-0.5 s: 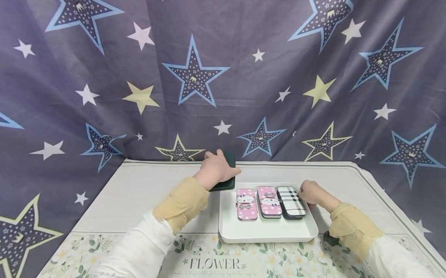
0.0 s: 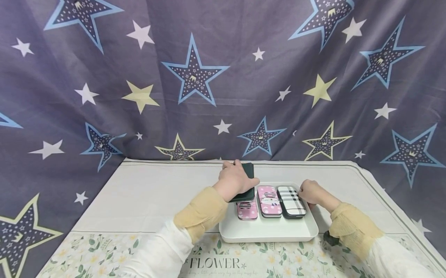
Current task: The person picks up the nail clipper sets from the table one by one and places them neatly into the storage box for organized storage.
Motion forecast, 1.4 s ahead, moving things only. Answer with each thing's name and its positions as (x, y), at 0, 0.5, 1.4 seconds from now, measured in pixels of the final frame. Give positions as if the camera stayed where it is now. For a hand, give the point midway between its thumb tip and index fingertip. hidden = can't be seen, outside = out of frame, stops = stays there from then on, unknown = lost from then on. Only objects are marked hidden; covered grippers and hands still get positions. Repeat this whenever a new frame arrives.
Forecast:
dark green nail clipper case: (242, 181) (247, 194) (247, 201)
left hand: (237, 169) (242, 183) (240, 189)

